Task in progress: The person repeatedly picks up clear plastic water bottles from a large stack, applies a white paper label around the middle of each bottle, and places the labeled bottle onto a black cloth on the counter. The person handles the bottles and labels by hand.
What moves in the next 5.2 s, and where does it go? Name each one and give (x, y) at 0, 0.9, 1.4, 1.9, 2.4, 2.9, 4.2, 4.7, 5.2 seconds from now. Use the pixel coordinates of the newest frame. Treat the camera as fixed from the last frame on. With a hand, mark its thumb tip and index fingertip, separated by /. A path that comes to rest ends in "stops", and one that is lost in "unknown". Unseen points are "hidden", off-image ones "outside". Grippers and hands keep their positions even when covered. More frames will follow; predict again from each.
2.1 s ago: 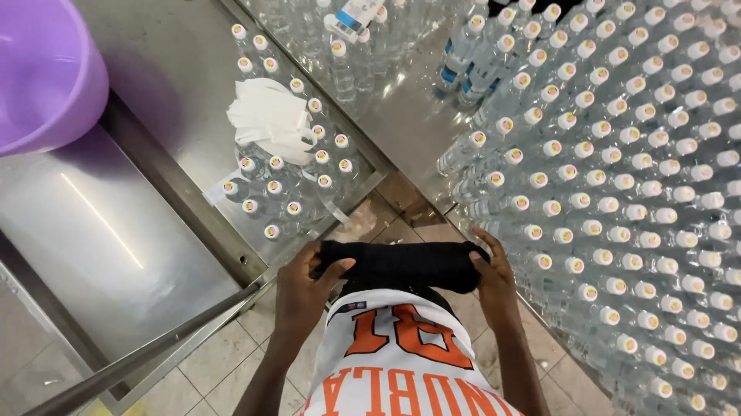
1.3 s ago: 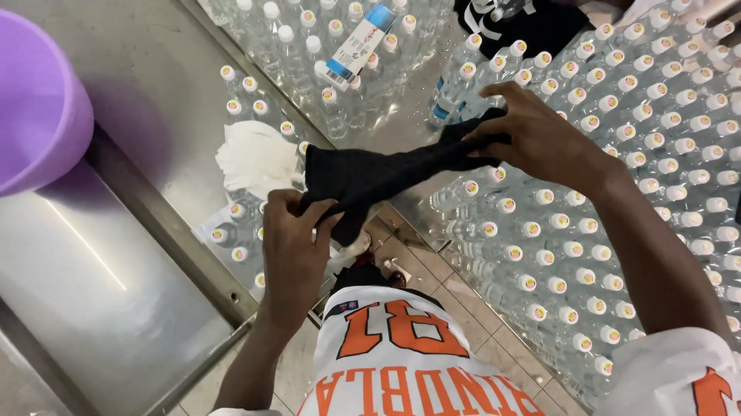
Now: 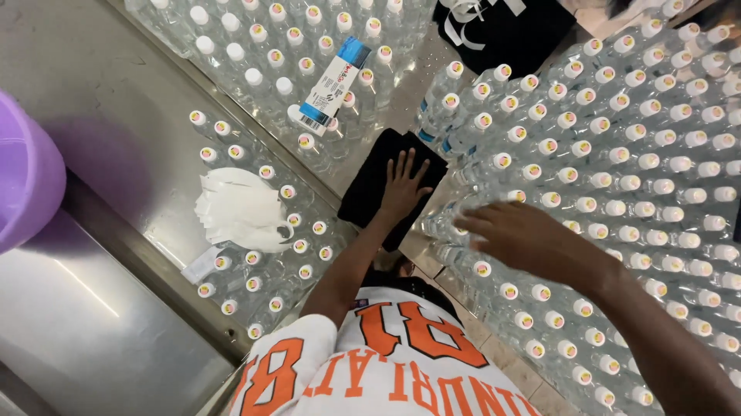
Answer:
stack of blue and white labels: (335, 84) (335, 84) (327, 64) (251, 21) (252, 22) (245, 24) (247, 35) stops
clear water bottle: hidden hidden (317, 141) (324, 138) (365, 142) (386, 184) (393, 194) (395, 186) (395, 186)
blue and white label: hidden hidden hidden hidden hidden hidden (396, 186) (446, 302) (437, 249)
left hand: (433, 188)/(429, 159) (337, 111)/(309, 63) (316, 103)/(298, 64) (251, 55)/(226, 15) (264, 58)/(231, 22) (249, 78)/(243, 53) (371, 215)/(370, 192) (433, 309)/(427, 281) (427, 242)/(424, 227)
right hand: (475, 251)/(458, 228) (363, 236)/(356, 223) (344, 164)/(344, 154) (319, 144)/(333, 113) (351, 149)/(382, 129) (385, 164)/(409, 155) (404, 220)/(410, 201) (434, 305)/(456, 289) (429, 252)/(443, 238)

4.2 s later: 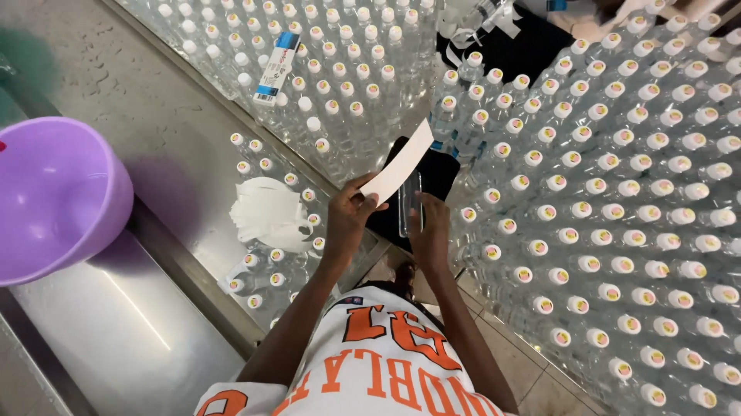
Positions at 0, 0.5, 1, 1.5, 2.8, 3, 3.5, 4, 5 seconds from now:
blue and white label: (397, 168) (445, 263) (434, 216) (426, 202) (438, 196) (429, 207) (425, 217) (428, 197) (420, 164)
left hand: (376, 194)/(375, 175) (432, 268)/(426, 245) (424, 208)/(421, 197) (417, 198)/(421, 188) (431, 213)/(435, 189) (425, 209)/(430, 197) (410, 201)/(413, 207) unknown
right hand: (413, 211)/(417, 192) (435, 269)/(451, 246) (427, 219)/(439, 204) (441, 189)/(439, 194) (451, 207)/(452, 205) (435, 209)/(434, 206) (439, 222)/(436, 216) (489, 229)/(485, 223) (446, 163)/(440, 162)

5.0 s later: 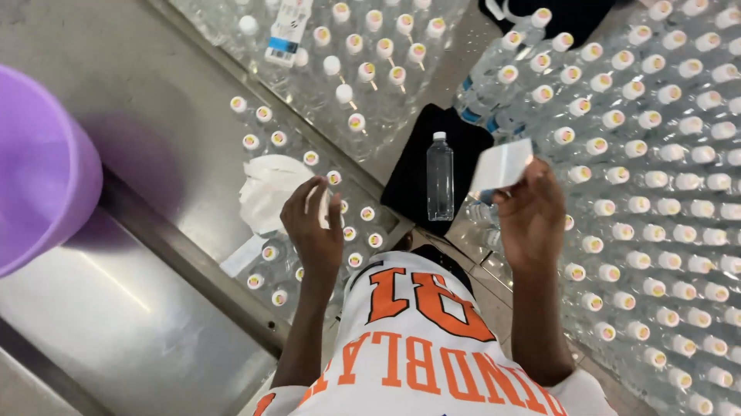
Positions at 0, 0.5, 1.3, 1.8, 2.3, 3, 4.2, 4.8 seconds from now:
blue and white label: (501, 169) (453, 176) (463, 175) (447, 186) (440, 175) (438, 178) stops
white backing paper strip: (323, 208) (338, 181) stops
left hand: (339, 195)/(324, 181) (445, 178)/(444, 159) (442, 195)/(441, 178) (439, 184)/(431, 189) (432, 176)/(423, 176) (429, 173)/(424, 177) (420, 182)/(415, 183) (421, 181)/(418, 188)
right hand: (539, 172)/(527, 168) (511, 151)/(489, 140) (486, 182)/(479, 185) (475, 193)/(471, 191) (470, 180)/(461, 183) (458, 182)/(459, 184) (456, 179)/(458, 189) (448, 180)/(449, 190)

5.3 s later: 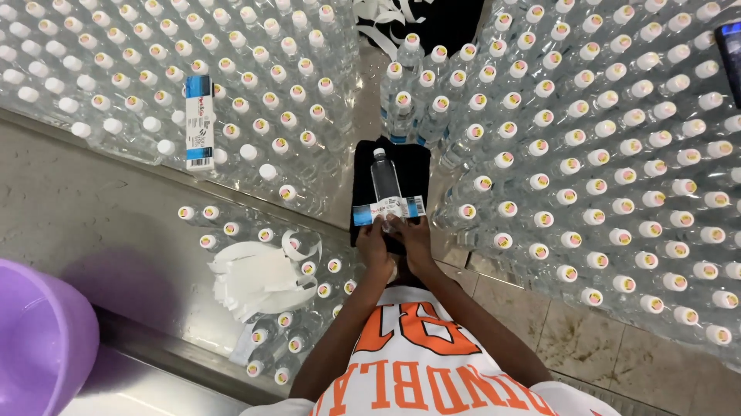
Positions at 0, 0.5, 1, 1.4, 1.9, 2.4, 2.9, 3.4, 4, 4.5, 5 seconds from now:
clear water bottle: (387, 191) (371, 188) (352, 197) (355, 211) (380, 193) (510, 167) (470, 189) (433, 172) (456, 160) stops
blue and white label: (389, 210) (405, 217) (403, 198) (403, 213) (338, 215) (445, 157) (432, 203) (425, 189) (443, 181) stops
left hand: (381, 217)/(380, 226) (349, 200)/(320, 171) (353, 166)/(330, 164) (368, 184)/(341, 173) (421, 192)/(377, 155) (451, 218)/(436, 190) (452, 215)/(432, 180) (417, 227)/(398, 185) (410, 221)/(403, 168) (463, 239)/(455, 193) (456, 224)/(459, 191)
right hand: (387, 217)/(404, 212) (400, 245)/(428, 187) (389, 244)/(402, 206) (391, 226)/(395, 185) (430, 216)/(438, 171) (542, 153)/(574, 134) (471, 194)/(506, 158) (438, 176)/(456, 139) (469, 174)/(455, 160) (477, 170)/(465, 168) (480, 167)/(470, 173)

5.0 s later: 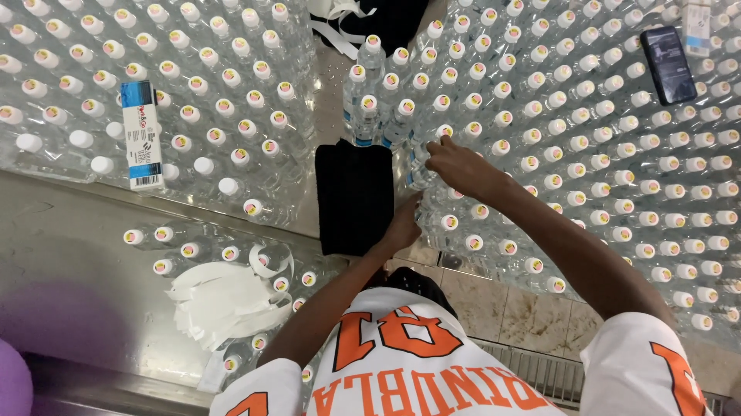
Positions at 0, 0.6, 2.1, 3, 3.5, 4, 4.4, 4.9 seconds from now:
clear water bottle: hidden hidden (321, 150) (345, 209) (351, 209) (362, 213) (370, 206) (370, 206)
blue and white label: hidden hidden hidden (143, 136) (171, 136) (354, 175) (392, 199) (418, 219)
left hand: (424, 221)/(424, 188) (418, 188)/(420, 180) (162, 204)/(149, 169) (159, 184)/(159, 176) (148, 189)/(143, 179) (320, 208)/(311, 192) (369, 206)/(357, 185) (402, 213)/(391, 200)
right hand: (444, 164)/(435, 171) (450, 165)/(439, 165) (312, 151)/(343, 109) (335, 204)/(354, 185) (345, 207)/(360, 186) (354, 217)/(370, 191) (379, 214)/(385, 189) (405, 221)/(409, 201)

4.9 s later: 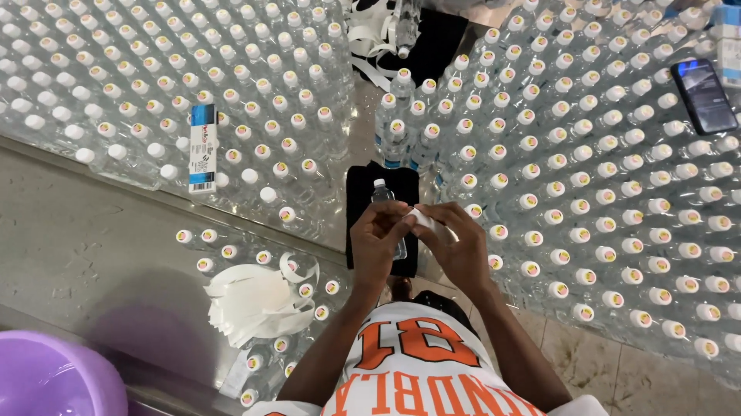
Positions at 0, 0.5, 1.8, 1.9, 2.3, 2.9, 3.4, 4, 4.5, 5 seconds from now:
blue and white label: (428, 224) (439, 235) (477, 239) (475, 237) (458, 221) (470, 235) (460, 227) (446, 241) (476, 234) (439, 243)
white backing paper strip: hidden hidden hidden hidden hidden hidden hidden hidden (257, 238) (240, 293)
left hand: (414, 218)/(404, 205) (434, 218)/(417, 189) (468, 233)/(466, 222) (470, 236)/(470, 224) (421, 207)/(421, 196) (454, 223)/(441, 193) (471, 254)/(466, 225) (425, 224)/(435, 231) (208, 246)/(220, 246) (263, 302)/(256, 292)
right hand: (416, 226)/(420, 207) (441, 219)/(451, 186) (463, 240)/(468, 220) (468, 237)/(471, 218) (504, 235)/(496, 230) (500, 225)/(496, 219) (478, 234)/(477, 230) (460, 244)/(460, 240) (517, 235)/(516, 236) (476, 236)/(473, 232)

